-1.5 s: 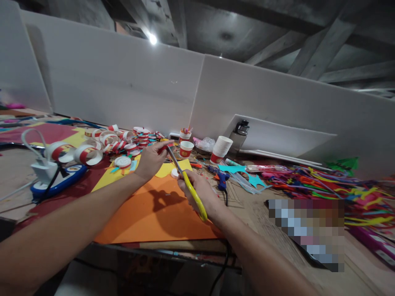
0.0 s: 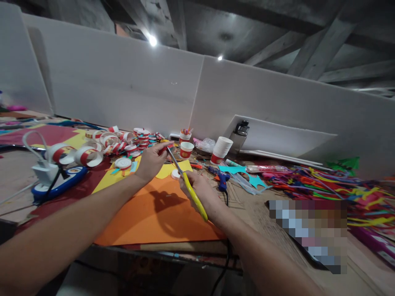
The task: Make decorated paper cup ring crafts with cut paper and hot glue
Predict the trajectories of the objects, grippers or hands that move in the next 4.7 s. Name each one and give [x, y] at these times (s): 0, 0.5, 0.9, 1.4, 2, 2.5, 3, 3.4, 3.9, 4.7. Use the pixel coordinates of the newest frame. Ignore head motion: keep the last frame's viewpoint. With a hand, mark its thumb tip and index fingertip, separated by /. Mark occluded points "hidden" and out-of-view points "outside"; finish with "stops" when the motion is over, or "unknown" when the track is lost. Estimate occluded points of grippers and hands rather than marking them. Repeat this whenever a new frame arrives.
scissors with yellow and red handles: [188, 182] [188, 181] [192, 180] [192, 181] [192, 182] [191, 181] [198, 169] [194, 172] stops
left hand: [166, 151]/[173, 143] [167, 148]/[173, 141] [173, 147]/[176, 142] [173, 148]/[177, 142] [172, 148]/[176, 143] [171, 146]/[170, 143] [172, 149]/[172, 146] [171, 149]/[173, 146] [171, 149]/[170, 152] [172, 153]/[172, 157]
right hand: [181, 183]/[181, 187] [179, 183]/[180, 185] [179, 179]/[184, 184] [181, 177]/[183, 185] [178, 177]/[181, 183] [177, 181]/[179, 184] [198, 173]/[196, 162] [195, 175]/[193, 163] stops

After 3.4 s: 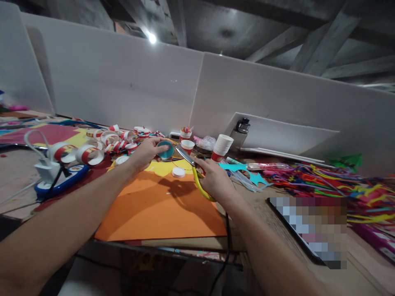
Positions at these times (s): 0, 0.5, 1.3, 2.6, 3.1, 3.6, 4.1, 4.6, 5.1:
scissors with yellow and red handles: [194, 169] [194, 169] [192, 170] [194, 165] [191, 175] [191, 177] stops
teal paper disc with cup rim: [165, 149] [164, 153] [163, 156] [174, 156] [165, 146] stops
left hand: [172, 147]/[173, 144] [171, 147]/[171, 150] [172, 150]/[173, 155] [179, 153]/[178, 152] [168, 141]/[166, 140] [170, 143]/[170, 142] stops
right hand: [196, 173]/[193, 161] [195, 174]/[192, 162] [198, 174]/[191, 163] [185, 166]/[188, 163] [180, 172]/[183, 183] stops

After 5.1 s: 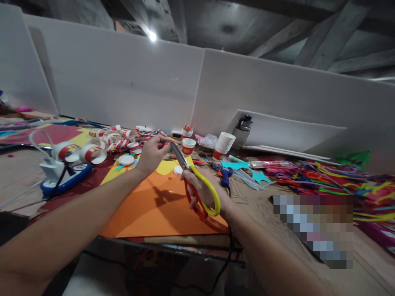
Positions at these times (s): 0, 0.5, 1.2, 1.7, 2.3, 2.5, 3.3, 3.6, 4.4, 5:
scissors with yellow and red handles: [194, 177] [198, 168] [199, 168] [198, 168] [198, 168] [198, 168] [198, 170] [197, 170] [197, 169] [198, 172]
right hand: [182, 172]/[183, 181] [196, 171]/[194, 164] [200, 171]/[197, 159] [200, 172]/[196, 159] [199, 172]/[196, 160] [198, 172]/[196, 160] [198, 173]/[195, 161] [198, 173]/[195, 160] [199, 174]/[195, 165] [190, 173]/[190, 173]

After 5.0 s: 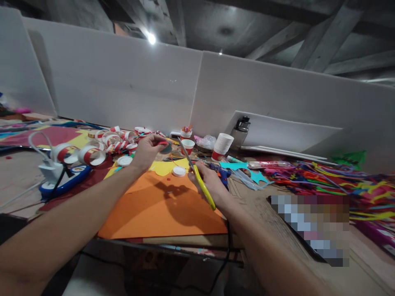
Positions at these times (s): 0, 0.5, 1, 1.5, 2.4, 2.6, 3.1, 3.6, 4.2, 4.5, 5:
scissors with yellow and red handles: [196, 173] [194, 179] [196, 178] [197, 178] [199, 188] stops
teal paper disc with cup rim: [165, 147] [169, 149] [167, 149] [164, 149] [164, 150] [165, 149] [174, 153] hidden hidden hidden hidden
white paper cup base: [179, 171] [179, 171] [179, 171] [179, 171] [177, 169] [183, 155] [179, 153] [181, 154] [177, 151] [175, 151] [176, 154]
left hand: [171, 144]/[166, 141] [172, 147]/[171, 143] [171, 146]/[169, 142] [168, 145]/[168, 143] [163, 142]/[169, 141] [164, 142]/[169, 140] [173, 147]/[181, 142] [176, 149]/[185, 144] [170, 145]/[181, 144] [166, 142]/[179, 145] [169, 143]/[183, 149]
right hand: [188, 174]/[188, 173] [182, 175]/[182, 181] unknown

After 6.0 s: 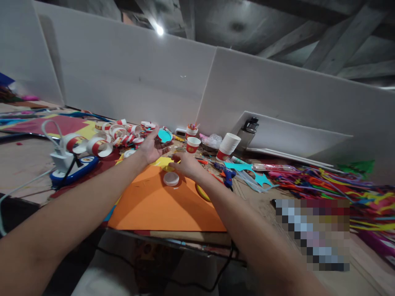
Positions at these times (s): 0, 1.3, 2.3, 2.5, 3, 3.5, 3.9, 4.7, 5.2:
teal paper disc with cup rim: [165, 135] [173, 160] [183, 157] [185, 157] [183, 158] [182, 158] [178, 160] [174, 156] [170, 167]
yellow paper circle: hidden [193, 161] hidden hidden hidden [194, 156] [190, 159] [202, 151] [194, 158]
left hand: [157, 123]/[168, 133] [177, 160]/[177, 157] [185, 161]/[186, 156] [187, 161]/[188, 158] [187, 161]/[187, 161] [187, 155]/[185, 158] [182, 157]/[181, 155] [179, 154]/[179, 155] [185, 148]/[185, 154]
right hand: [170, 165]/[171, 161] [192, 160]/[191, 159] [188, 162]/[187, 162] [188, 162]/[188, 164] [187, 163]/[187, 165] [191, 159]/[188, 158] [193, 161]/[191, 156] [205, 152]/[206, 153] [198, 158]/[201, 159]

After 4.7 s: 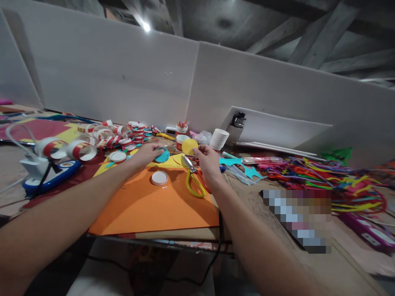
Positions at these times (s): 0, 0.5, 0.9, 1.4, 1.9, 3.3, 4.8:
teal paper disc with cup rim: [162, 155] [159, 166] [159, 166] [159, 166] [159, 166] [159, 166] hidden
yellow paper circle: [189, 147] [182, 154] [176, 158] [177, 158] [178, 159] [174, 184] [175, 184]
short red and white paper cup: [181, 142] [181, 142] [181, 142] [181, 142] [181, 142] hidden [177, 154]
left hand: [167, 152]/[168, 153] [172, 145]/[173, 151] [178, 156]/[176, 158] [179, 158]/[176, 159] [179, 163]/[171, 162] unknown
right hand: [192, 148]/[194, 149] [185, 155]/[189, 155] [177, 162]/[182, 162] [179, 163]/[182, 164] [181, 163]/[183, 166] [177, 180]/[176, 180] [188, 159]/[180, 154]

